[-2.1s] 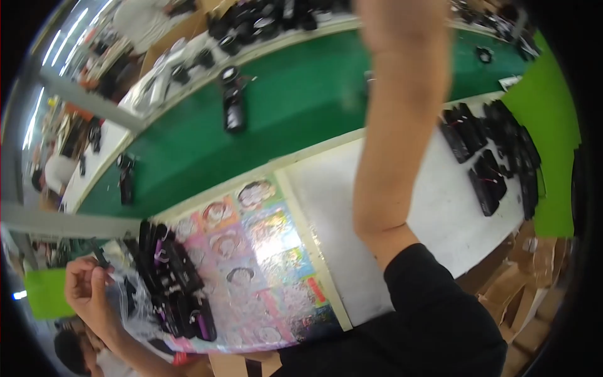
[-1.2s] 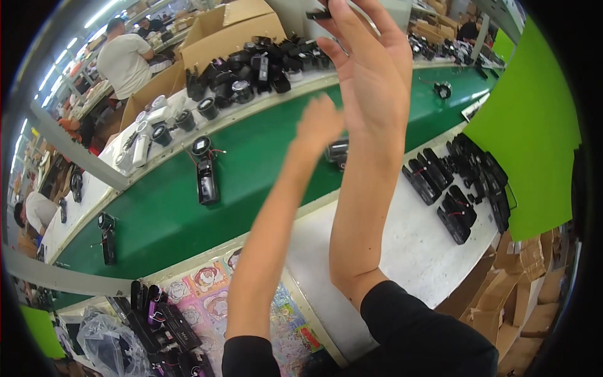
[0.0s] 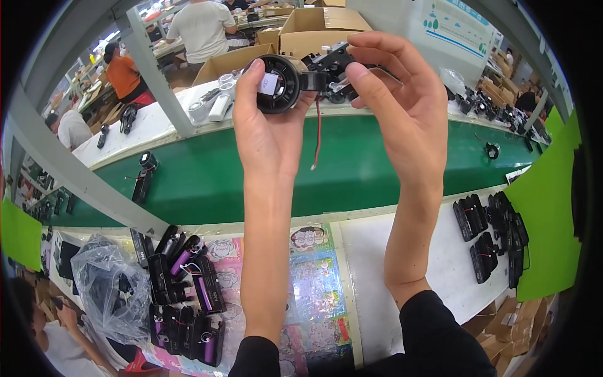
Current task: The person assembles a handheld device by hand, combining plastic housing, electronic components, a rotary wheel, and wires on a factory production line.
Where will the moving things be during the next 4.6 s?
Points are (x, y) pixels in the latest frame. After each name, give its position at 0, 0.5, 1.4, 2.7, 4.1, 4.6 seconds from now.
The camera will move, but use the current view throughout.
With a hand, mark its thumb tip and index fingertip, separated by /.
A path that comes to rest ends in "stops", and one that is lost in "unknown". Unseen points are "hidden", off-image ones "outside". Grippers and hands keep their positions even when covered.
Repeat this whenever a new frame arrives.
round black fan head with wires: (277, 85) (310, 68) (364, 74) (293, 81) (388, 133) (348, 109)
small black hinge bracket: (337, 57) (349, 53) (394, 57) (428, 48) (328, 63) (288, 51)
left hand: (253, 61)/(271, 58) (293, 53)/(296, 46) (323, 70)/(307, 46) (253, 60)/(275, 64) (316, 68)/(332, 68) (266, 55)/(288, 55)
right hand: (354, 67)/(355, 40) (346, 54)/(345, 44) (407, 54)/(385, 37) (432, 63)/(430, 51) (349, 56)/(330, 49) (316, 65)/(296, 62)

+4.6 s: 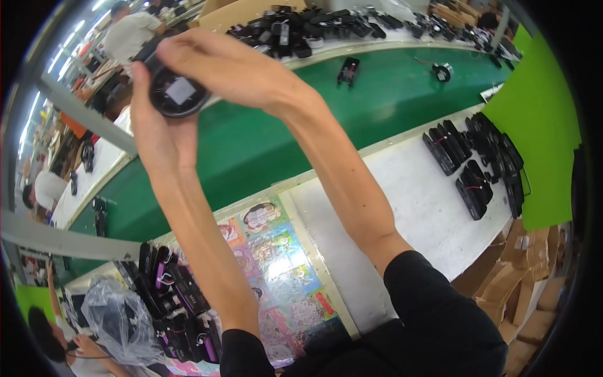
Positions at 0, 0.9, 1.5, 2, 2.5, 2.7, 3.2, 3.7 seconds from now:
round black fan head with wires: (177, 90) outside (222, 36) (223, 29) (228, 41) (226, 51) (214, 57) (155, 55)
small black hinge bracket: (149, 51) hidden hidden (218, 61) (237, 79) (236, 91) (224, 98) (174, 98)
black plastic handle housing: (349, 71) (342, 73) (224, 127) (191, 149) (222, 153) (224, 151) (228, 150) (194, 149)
left hand: (133, 66)/(161, 50) (329, 74)/(316, 66) (196, 100)/(220, 94) (164, 96)/(206, 83) (187, 93)/(245, 94) (206, 92)/(243, 96) (225, 102)/(236, 90) (170, 101)/(181, 91)
right hand: (161, 55)/(165, 55) outside (189, 9)/outside outside/(193, 6) (189, 13)/(184, 5) (186, 29)/(181, 13) (175, 50)/(172, 33) (168, 102)/(182, 49)

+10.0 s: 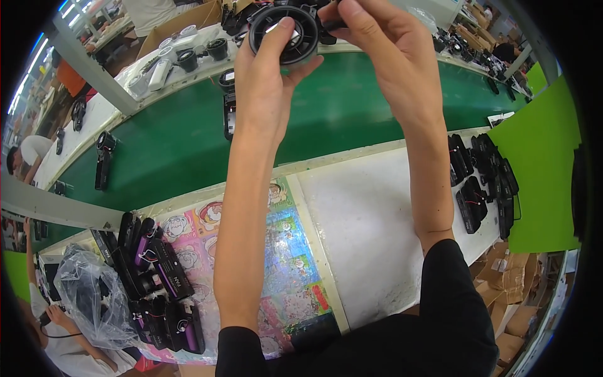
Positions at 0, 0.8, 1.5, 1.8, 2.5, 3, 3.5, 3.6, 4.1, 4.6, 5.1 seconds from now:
round black fan head with wires: (284, 35) (309, 64) (297, 81) (280, 74) (554, 95) hidden hidden hidden (424, 1) (334, 28) (337, 41)
small black hinge bracket: (333, 23) (300, 36) (286, 30) (254, 10) hidden hidden hidden hidden (378, 31) (325, 76) (322, 85)
black plastic handle housing: (445, 163) (445, 163) (445, 163) (445, 163) (452, 167) (392, 172) (356, 172) (366, 172) (329, 125) (322, 124) (319, 126)
left hand: (284, 25)/(296, 18) (328, 84)/(312, 49) (281, 29)/(299, 33) (226, 21)/(257, 26) (443, 179)/(446, 162) (374, 196)/(381, 188) (369, 176)/(341, 140) (375, 178)/(354, 144) (360, 130)/(331, 85) (324, 83)/(329, 88) (317, 85)/(326, 91)
right hand: (353, 3)/outside (319, 39)/(309, 20) (303, 29)/(298, 16) (280, 25)/(271, 33) (502, 34)/(493, 17) (554, 99)/(531, 50) (517, 23)/outside (494, 3)/outside outside (325, 23)/(312, 16) (324, 45)/(299, 6)

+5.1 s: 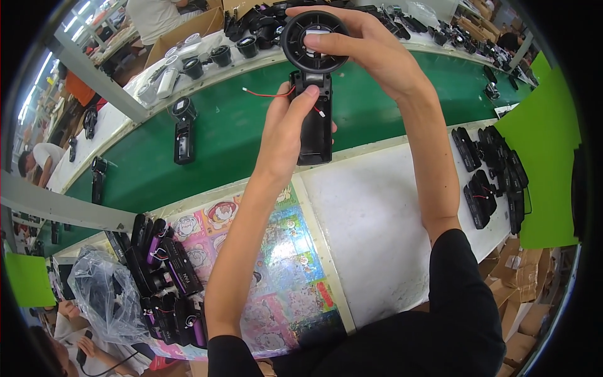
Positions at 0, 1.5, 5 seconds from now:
round black fan head with wires: (316, 41) (291, 66) (264, 79)
small black hinge bracket: (313, 85) (294, 94) (275, 90)
black plastic handle housing: (315, 124) (297, 125) (280, 108)
left hand: (309, 85)/(321, 90) (302, 90)/(306, 99) (115, 279)/(111, 277)
right hand: (307, 46)/(284, 10) (300, 41)/(309, 15) unknown

